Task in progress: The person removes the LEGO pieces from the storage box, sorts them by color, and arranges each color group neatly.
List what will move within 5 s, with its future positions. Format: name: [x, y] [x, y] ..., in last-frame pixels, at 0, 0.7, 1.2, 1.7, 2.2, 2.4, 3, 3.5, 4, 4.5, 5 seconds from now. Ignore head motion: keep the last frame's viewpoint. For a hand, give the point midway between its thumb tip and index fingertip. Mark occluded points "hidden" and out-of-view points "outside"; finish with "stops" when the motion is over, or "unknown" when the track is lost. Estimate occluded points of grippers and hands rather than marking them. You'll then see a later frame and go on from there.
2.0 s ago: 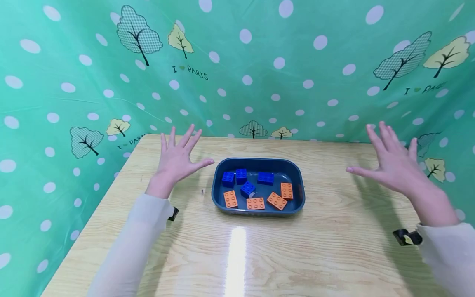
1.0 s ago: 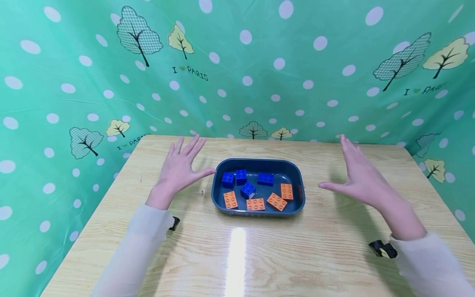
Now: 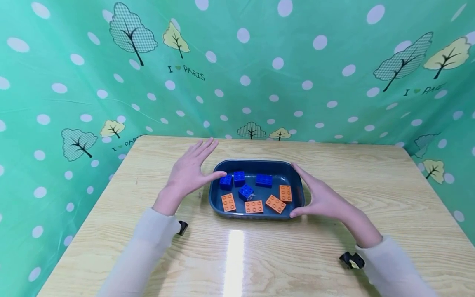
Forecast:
blue square LEGO brick: [246, 192] [246, 192] [246, 192] [251, 194] [251, 192] [249, 188] [238, 171] [224, 163] [206, 156] [189, 154] [180, 156]
left hand: [218, 158] [240, 175] [245, 188] [248, 195] [248, 191] [247, 188] [235, 172] [220, 161] [200, 154] [183, 152] [174, 153]

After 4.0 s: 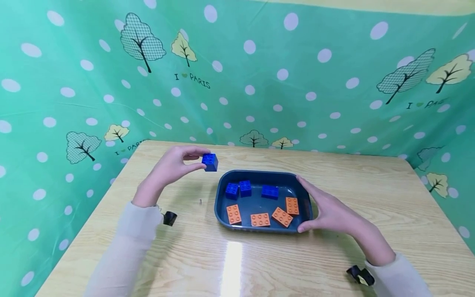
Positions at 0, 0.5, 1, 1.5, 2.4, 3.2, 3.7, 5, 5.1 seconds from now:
blue square LEGO brick: [210, 163] [193, 160] [184, 161] [181, 166] [183, 174] stops
left hand: [203, 160] [187, 157] [177, 159] [173, 164] [176, 171] [177, 173] [174, 170] [193, 161] [195, 162]

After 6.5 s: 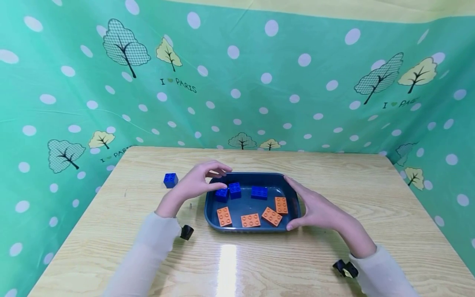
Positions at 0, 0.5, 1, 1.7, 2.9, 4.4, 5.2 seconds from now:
blue square LEGO brick: [235, 190] [235, 190] [237, 191] [244, 196] [245, 195] [208, 160] [172, 158]
left hand: [225, 180] [233, 184] [236, 188] [243, 192] [242, 193] [198, 159] [160, 155]

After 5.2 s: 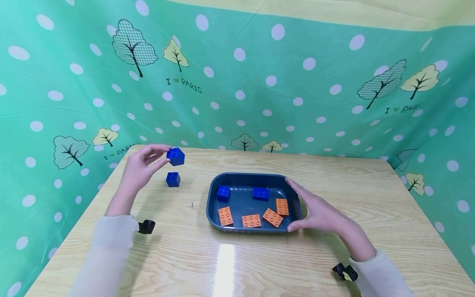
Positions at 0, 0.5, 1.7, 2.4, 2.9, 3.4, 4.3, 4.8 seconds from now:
blue square LEGO brick: [176, 157] [163, 160] [159, 174] [160, 179] stops
left hand: [165, 153] [152, 158] [149, 171] [151, 175] [150, 172] [152, 168] [165, 159] [174, 157]

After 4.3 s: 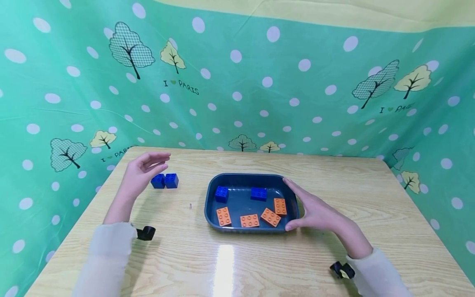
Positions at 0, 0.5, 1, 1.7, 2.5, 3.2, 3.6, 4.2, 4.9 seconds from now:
left hand: [162, 160] [172, 158] [183, 162] [197, 171] [211, 176] [230, 189] [236, 194] [230, 187] [224, 191]

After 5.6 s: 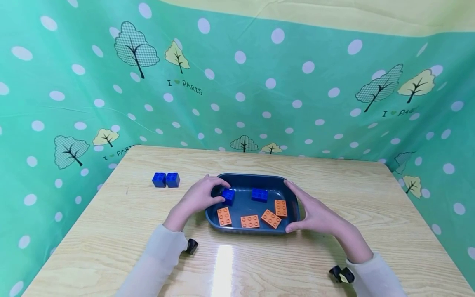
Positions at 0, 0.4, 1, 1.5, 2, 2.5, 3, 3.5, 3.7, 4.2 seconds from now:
blue square LEGO brick: [228, 196] [227, 196] [226, 189] [222, 182] [216, 178] [204, 173] [196, 176] [192, 179] [190, 179] [187, 180]
left hand: [224, 195] [224, 194] [221, 186] [217, 181] [210, 177] [197, 171] [189, 173] [185, 176] [183, 176] [181, 177]

